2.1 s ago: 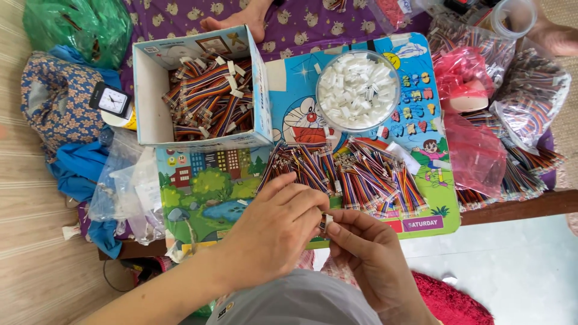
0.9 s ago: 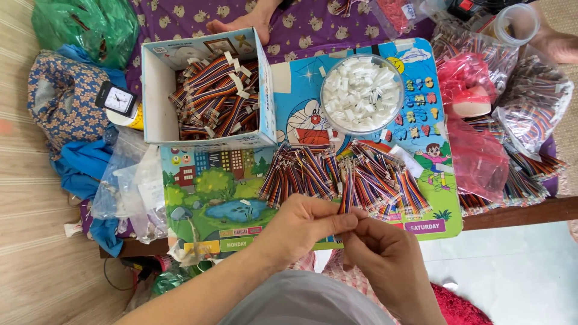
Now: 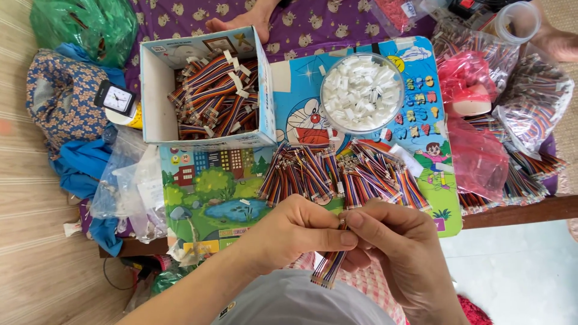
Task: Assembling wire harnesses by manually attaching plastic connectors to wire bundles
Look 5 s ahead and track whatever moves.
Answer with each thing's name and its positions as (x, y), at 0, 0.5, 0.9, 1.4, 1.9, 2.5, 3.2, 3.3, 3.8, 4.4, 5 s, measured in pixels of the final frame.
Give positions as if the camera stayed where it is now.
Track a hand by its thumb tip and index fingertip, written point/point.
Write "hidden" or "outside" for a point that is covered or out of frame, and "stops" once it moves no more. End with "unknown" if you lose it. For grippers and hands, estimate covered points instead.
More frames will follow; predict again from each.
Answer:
multicolored ribbon wire: (332, 256) (318, 251) (335, 215) (334, 224) (332, 248) (334, 248) (332, 249) (333, 249) (330, 234) (329, 233) (330, 238)
small white plastic connector: hidden hidden (359, 228) (348, 231) (348, 242) (347, 245) (344, 247) (346, 247) (341, 233) (338, 232) (342, 235)
left hand: (354, 240)/(348, 253) (354, 233)/(353, 239) (338, 224)/(340, 238) (339, 233)/(344, 238) (334, 257)/(328, 269) (332, 255)/(320, 269) (330, 257)/(312, 267) (331, 256)/(314, 268) (335, 243)/(315, 261) (333, 236)/(311, 255) (316, 234)/(293, 242)
right hand: (351, 218)/(346, 226) (348, 210)/(343, 215) (364, 231)/(350, 186) (355, 239)/(343, 216) (354, 252)/(343, 235) (350, 256)/(341, 237) (349, 256)/(342, 238) (353, 257)/(343, 239) (341, 245)/(340, 231) stops

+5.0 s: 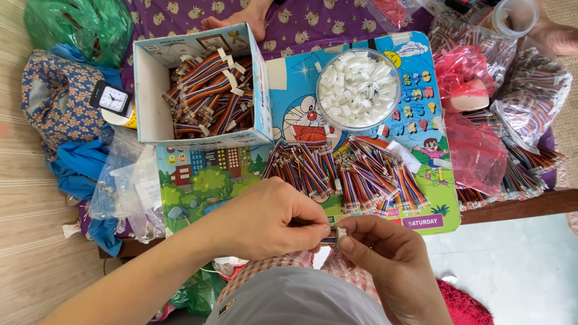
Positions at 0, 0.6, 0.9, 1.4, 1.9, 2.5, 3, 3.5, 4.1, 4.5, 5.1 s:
multicolored ribbon wire: (329, 236) (334, 227) (334, 228) (333, 230) (332, 231) (339, 235) (337, 236) (329, 235) (327, 225) (316, 219) (322, 228)
small white plastic connector: (341, 233) (346, 222) (345, 222) (344, 224) (342, 226) (346, 226) (345, 229) (344, 233) (342, 223) (336, 218) (332, 225)
left hand: (315, 232)/(291, 241) (330, 229)/(321, 222) (331, 227)/(323, 219) (329, 223)/(314, 226) (324, 228)/(315, 229) (330, 220)/(329, 219) (327, 223)/(332, 216) (328, 237)/(324, 239) (330, 227)/(321, 241) (327, 227)/(308, 233) (322, 226)/(308, 233)
right hand: (341, 245)/(340, 225) (348, 230)/(344, 215) (348, 231)/(344, 214) (345, 233)/(343, 216) (345, 234)/(340, 219) (349, 237)/(340, 219) (349, 238)/(340, 225) (346, 240)/(341, 223) (343, 233)/(342, 218) (338, 229)/(338, 214) (337, 232)/(334, 220)

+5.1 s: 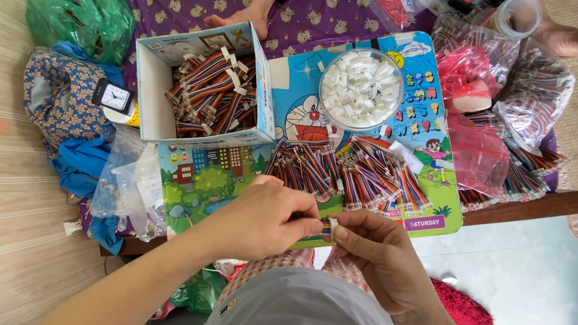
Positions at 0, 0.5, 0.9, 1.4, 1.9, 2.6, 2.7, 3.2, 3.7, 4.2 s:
multicolored ribbon wire: (323, 228) (317, 215) (209, 69) hidden hidden hidden hidden hidden hidden hidden
small white plastic connector: (333, 226) (324, 214) hidden hidden hidden hidden hidden hidden hidden hidden
handful of white plastic connectors: hidden hidden hidden hidden hidden (379, 81) (375, 78) (412, 196) (415, 199) (412, 221)
multicolored ribbon wire: hidden hidden hidden hidden hidden hidden hidden (369, 169) (365, 173) (364, 188)
left hand: (324, 226)/(309, 234) (322, 216)/(306, 229) (220, 102)/(214, 82) (234, 114)/(225, 103) (233, 115)/(228, 106) (395, 203)/(392, 203) (398, 191)/(404, 183) (363, 175)/(369, 160) (390, 188)/(396, 179) (366, 165)/(382, 164)
right hand: (338, 233)/(335, 221) (326, 225)/(321, 208) (383, 129)/(378, 117) (332, 94)/(338, 83) (336, 96)/(343, 97) (387, 58)/(378, 57) (378, 58)/(375, 51) (383, 169)/(367, 179) (383, 190)/(379, 202) (377, 219)/(379, 231)

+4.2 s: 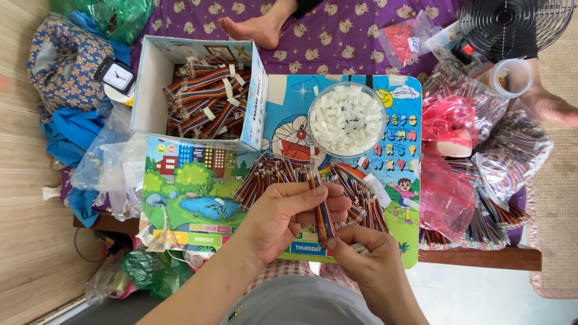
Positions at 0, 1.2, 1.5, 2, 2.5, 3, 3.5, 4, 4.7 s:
handful of white plastic connectors: (359, 248) (360, 228) (355, 234) (358, 241) (360, 249) (352, 257) (349, 268) (367, 275) (369, 266)
multicolored ribbon wire: (321, 209) (304, 264) (298, 274) (299, 249) (315, 222) (317, 243) (312, 246) (318, 255) (321, 256)
small white plastic connector: hidden hidden hidden hidden hidden (336, 235) (327, 244) (331, 252) (332, 252)
left hand: (322, 190)/(339, 192) (329, 249)/(328, 260) (327, 257)/(331, 264) (323, 232)/(328, 237) (320, 228)/(327, 235) (325, 260)/(323, 270) (322, 258)/(326, 265) (319, 265)/(312, 276) (320, 263)/(310, 275)
right hand: (329, 240)/(329, 251) (322, 220)/(320, 230) (318, 231)/(316, 237) (328, 215)/(314, 219) (352, 213)/(321, 199) (339, 227)/(335, 225) (328, 236)/(328, 245) (336, 256)/(325, 248) (338, 258)/(329, 249)

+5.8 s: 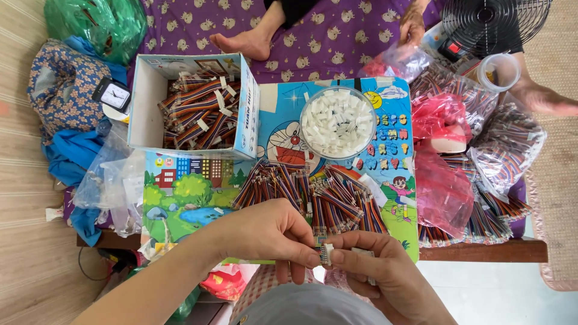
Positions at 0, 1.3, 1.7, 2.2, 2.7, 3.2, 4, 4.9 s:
handful of white plastic connectors: (363, 255) (357, 249) (351, 245) (360, 254) (368, 263) (376, 272) hidden (360, 260)
multicolored ribbon wire: (319, 254) (318, 241) (313, 236) (203, 86) hidden hidden hidden hidden
small white plastic connector: (329, 253) (325, 239) (322, 236) hidden hidden hidden hidden hidden
multicolored ribbon wire: hidden hidden hidden hidden hidden (340, 212) (325, 263) (320, 246)
left hand: (319, 263)/(311, 272) (313, 244)/(300, 264) (313, 242)/(302, 262) (216, 118)/(211, 89) (321, 218)/(324, 217) (350, 229)/(346, 234) (349, 243)/(357, 252) (326, 255)/(326, 268)
right hand: (331, 257)/(323, 248) (322, 247)/(321, 241) (318, 242)/(318, 237) (380, 233)/(390, 233) (392, 234)/(396, 259) (356, 232)/(365, 268) (344, 234)/(334, 222) (341, 239)/(331, 225)

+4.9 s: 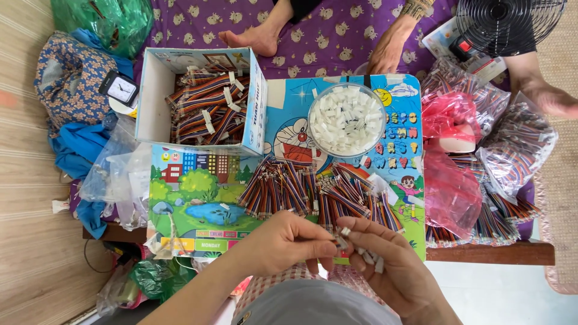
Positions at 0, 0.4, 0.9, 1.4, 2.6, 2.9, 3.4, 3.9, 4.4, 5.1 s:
handful of white plastic connectors: (368, 257) (381, 277) (381, 269) (375, 254) (383, 253) (373, 263) (365, 253) hidden hidden hidden
multicolored ribbon wire: (332, 242) (332, 255) (332, 259) (332, 253) (326, 246) (327, 251) (323, 243) (216, 82) hidden hidden
small white plastic connector: (345, 232) (345, 251) (345, 256) (342, 250) (345, 244) (337, 250) (332, 241) hidden hidden hidden
multicolored ribbon wire: hidden hidden hidden hidden hidden hidden hidden hidden (361, 244) (340, 226)
left hand: (337, 251)/(336, 264) (333, 262)/(334, 273) (332, 263)/(330, 276) (333, 261)/(320, 270) (335, 257)/(307, 265) (328, 257)/(319, 275) (326, 246)/(309, 266) (232, 118)/(230, 94) (359, 242)/(372, 235) (350, 200)/(363, 206)
right hand: (349, 236)/(339, 222) (347, 259)/(340, 252) (347, 263)/(337, 253) (347, 257)/(342, 247) (348, 250)/(346, 243) (336, 258)/(334, 248) (331, 247)/(328, 241) (395, 235)/(408, 237) (366, 251)/(371, 259) (337, 257)/(337, 279)

